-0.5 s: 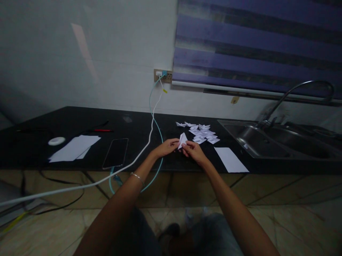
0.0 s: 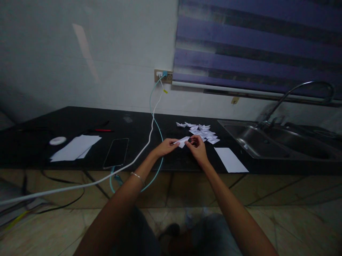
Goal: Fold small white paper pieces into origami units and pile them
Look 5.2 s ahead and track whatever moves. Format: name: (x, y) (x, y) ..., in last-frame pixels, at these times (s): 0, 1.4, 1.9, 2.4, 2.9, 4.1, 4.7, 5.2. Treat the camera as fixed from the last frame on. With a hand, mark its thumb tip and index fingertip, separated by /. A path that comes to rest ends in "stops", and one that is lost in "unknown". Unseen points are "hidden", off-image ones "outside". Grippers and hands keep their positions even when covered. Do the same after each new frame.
small folded white origami paper: (183, 142) (183, 145) (183, 146) (184, 146) (184, 146) (182, 150) (184, 149) (185, 148)
left hand: (181, 144)/(183, 144) (180, 142)/(179, 150) (180, 142)/(180, 149) (180, 142)/(180, 149) (182, 144)/(180, 150) (182, 147)/(182, 152) (183, 147)/(179, 154) (182, 146)/(178, 155)

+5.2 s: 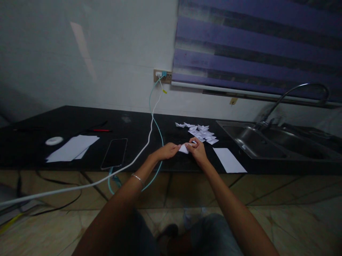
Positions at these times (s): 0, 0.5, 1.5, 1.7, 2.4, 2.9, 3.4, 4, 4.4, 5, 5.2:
small folded white origami paper: (184, 148) (185, 147) (181, 152) (180, 155) (180, 148) (180, 151) (181, 147) (181, 145) (181, 146) (180, 141) (180, 142)
left hand: (182, 146)/(178, 155) (183, 149)/(183, 146) (181, 148)/(179, 153) (181, 148)/(180, 153) (181, 150)/(181, 152) (181, 149)/(180, 152) (182, 151)/(176, 158) (181, 149)/(177, 156) (181, 149)/(176, 156) (179, 143)/(176, 151) (180, 147)/(177, 153)
right hand: (186, 144)/(190, 143) (187, 143)/(187, 141) (183, 147)/(185, 143) (182, 149)/(184, 145) (182, 149)/(182, 147) (181, 151)/(183, 147) (183, 147)/(184, 139) (184, 146)/(184, 140) (183, 147)/(183, 144) (183, 147)/(185, 142) (184, 146)/(185, 145)

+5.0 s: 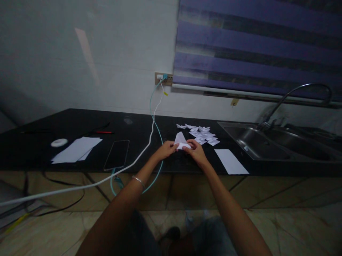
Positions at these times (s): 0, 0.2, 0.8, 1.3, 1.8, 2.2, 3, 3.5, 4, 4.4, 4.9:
left hand: (179, 144)/(177, 152) (181, 148)/(178, 155) (181, 148)/(177, 156) (182, 147)/(180, 154) (183, 149)/(183, 154) (183, 150)/(182, 154) (180, 145)/(178, 138) (181, 150)/(179, 147) (182, 149)/(178, 149) stops

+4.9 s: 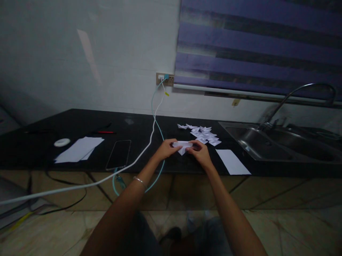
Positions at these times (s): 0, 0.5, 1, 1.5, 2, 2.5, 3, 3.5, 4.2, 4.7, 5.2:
left hand: (182, 147)/(178, 148) (184, 149)/(180, 149) (184, 151)/(181, 149) (184, 150)/(182, 152) (183, 149)/(183, 150) (182, 147)/(182, 149) (183, 151)/(183, 148) (182, 149)/(183, 147) (180, 146)/(182, 143) (179, 142)/(180, 144) (186, 151)/(188, 156)

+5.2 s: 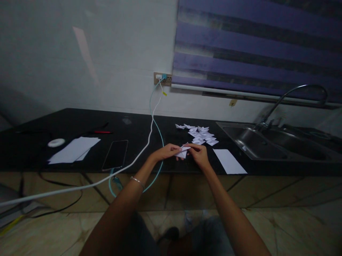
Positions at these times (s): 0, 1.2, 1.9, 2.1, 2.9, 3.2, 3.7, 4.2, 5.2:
small folded white origami paper: (183, 152) (180, 152) (182, 149) (183, 145) stops
left hand: (183, 151)/(185, 156) (183, 153)/(181, 159) (182, 151)/(181, 156) (181, 148)/(179, 154) (177, 142)/(178, 141) stops
right hand: (188, 149)/(185, 146) (184, 150)/(182, 149) (188, 146)/(186, 151) (190, 145)/(190, 151) (190, 145)/(187, 148) (189, 145)/(187, 142) (189, 146)/(185, 144) stops

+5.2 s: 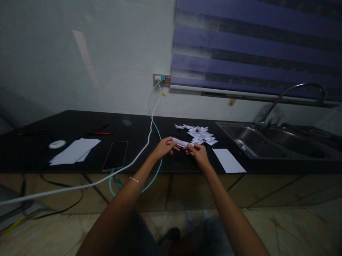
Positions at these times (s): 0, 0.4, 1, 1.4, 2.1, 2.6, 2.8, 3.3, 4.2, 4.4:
left hand: (178, 142)/(179, 143) (178, 143)/(179, 143) (177, 143)/(178, 138) (181, 148)/(181, 147) (181, 148)/(183, 152) (180, 147)/(186, 150) (181, 148)/(185, 151) (180, 145)/(180, 149) (176, 145)/(174, 143) (177, 146)/(174, 143)
right hand: (189, 145)/(185, 146) (188, 145)/(187, 144) (188, 145)/(188, 141) (185, 147)/(185, 147) (186, 147)/(185, 147) (187, 147)/(186, 147) (188, 146)/(186, 147) (186, 146)/(184, 149) (184, 152)/(180, 149) (183, 153)/(179, 150)

